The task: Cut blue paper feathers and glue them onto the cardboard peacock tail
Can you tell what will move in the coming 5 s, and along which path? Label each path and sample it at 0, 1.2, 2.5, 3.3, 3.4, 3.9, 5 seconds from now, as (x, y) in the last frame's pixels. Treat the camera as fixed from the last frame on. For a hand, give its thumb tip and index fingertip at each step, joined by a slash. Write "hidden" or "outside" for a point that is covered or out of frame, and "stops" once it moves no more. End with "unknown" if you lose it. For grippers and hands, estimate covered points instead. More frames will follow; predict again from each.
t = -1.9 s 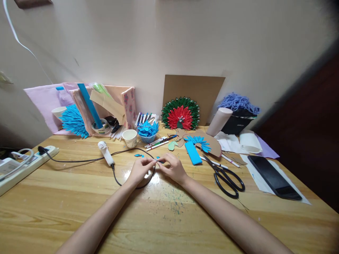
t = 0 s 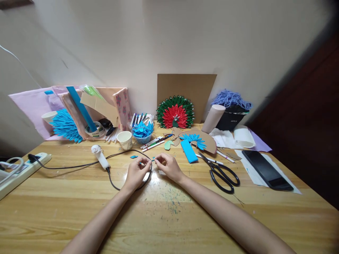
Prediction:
small blue paper feather: (153, 160) (155, 161) (154, 165) (114, 174) (87, 171) (87, 160) (98, 164)
white hot glue gun: (100, 156) (100, 156) (100, 156) (100, 156) (100, 156) (102, 154) (119, 165)
left hand: (152, 162)/(151, 164) (153, 163)/(154, 163) (154, 163)/(152, 164) (110, 171)/(109, 173) (83, 171)/(84, 173) (82, 159)/(83, 162) (96, 163)/(96, 163)
right hand: (156, 161)/(155, 161) (154, 163)/(156, 162) (154, 164)/(156, 165) (144, 168)/(144, 168) (126, 170)/(126, 167) (101, 162)/(100, 163) (116, 174)/(116, 174)

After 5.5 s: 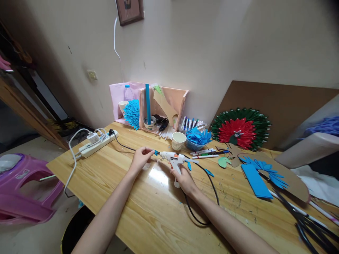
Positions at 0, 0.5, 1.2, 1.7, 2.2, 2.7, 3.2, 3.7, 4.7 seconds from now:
small blue paper feather: (157, 152) (155, 152) (141, 153) (210, 165) (218, 172) stops
white hot glue gun: (174, 161) (174, 160) (156, 146) stops
left hand: (156, 151)/(154, 151) (154, 150)/(152, 150) (139, 151)/(137, 152) (209, 162)/(206, 163) (217, 169)/(211, 169) (218, 170)/(213, 171) (218, 171)/(213, 171) (219, 172)/(214, 173) (215, 170)/(213, 174)
right hand: (172, 168)/(169, 167) (171, 168)/(170, 169) (154, 154)/(155, 153) (226, 178)/(224, 174) (227, 178)/(224, 176) (226, 178)/(221, 175) (226, 178)/(222, 176) stops

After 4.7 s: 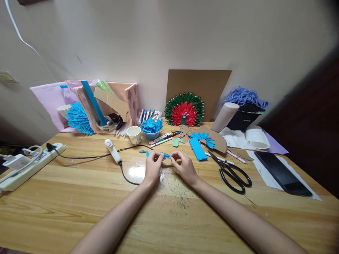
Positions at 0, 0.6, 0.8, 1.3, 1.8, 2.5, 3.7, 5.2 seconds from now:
small blue paper feather: (166, 156) (167, 156) (167, 157) (166, 155) (167, 156) (125, 169) (99, 160) (99, 160)
white hot glue gun: (112, 150) (112, 150) (112, 150) (112, 150) (112, 150) (112, 150) (117, 159) (115, 160)
left hand: (164, 154)/(163, 158) (166, 155)/(165, 158) (166, 155)/(165, 159) (164, 153)/(163, 157) (165, 154)/(164, 157) (123, 167)/(123, 168) (97, 158)/(94, 160) (96, 159)/(95, 160)
right hand: (172, 158)/(171, 158) (171, 158)/(170, 158) (171, 158)/(170, 159) (172, 157)/(171, 158) (171, 157)/(170, 158) (162, 161)/(162, 159) (114, 166)/(115, 170) (113, 167)/(112, 170)

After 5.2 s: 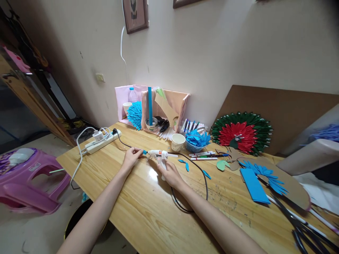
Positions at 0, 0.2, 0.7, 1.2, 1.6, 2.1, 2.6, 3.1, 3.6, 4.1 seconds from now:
small blue paper feather: (145, 152) (144, 152) (139, 155) (182, 165) (203, 168) (205, 171) (204, 171) (204, 171) (203, 171) (207, 172)
white hot glue gun: (160, 157) (159, 157) (155, 146) stops
left hand: (144, 150)/(141, 151) (144, 150)/(141, 151) (138, 152)/(136, 154) (181, 161)/(179, 164) (201, 165)/(197, 167) (203, 168)/(200, 170) (202, 168)/(199, 170) (204, 169)/(200, 171) (202, 167)/(198, 171) (206, 170)/(203, 173)
right hand: (158, 163)/(155, 165) (158, 164)/(155, 166) (153, 151)/(153, 151) (199, 169)/(193, 166) (209, 174)/(208, 170) (210, 175)/(207, 173) stops

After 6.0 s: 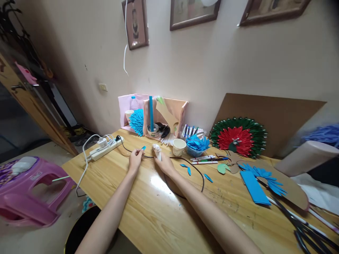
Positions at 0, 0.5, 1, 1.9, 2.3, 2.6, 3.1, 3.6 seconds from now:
small blue paper feather: (144, 148) (151, 154) (153, 155) (154, 155) (150, 157) (162, 167) (206, 174) (203, 174)
white hot glue gun: (157, 151) (170, 160) (169, 162) (170, 161) (163, 151) (162, 153) stops
left hand: (144, 149)/(143, 152) (152, 155)/(150, 158) (153, 156)/(152, 158) (155, 156)/(153, 159) (150, 158)/(148, 161) (162, 168)/(159, 172) (205, 175)/(200, 178) (202, 174)/(198, 177)
right hand: (154, 157)/(155, 157) (169, 167)/(167, 170) (168, 168)/(167, 173) (169, 167)/(168, 172) (160, 157)/(160, 157) (163, 160)/(163, 158) (211, 175)/(210, 172) (207, 178)/(205, 172)

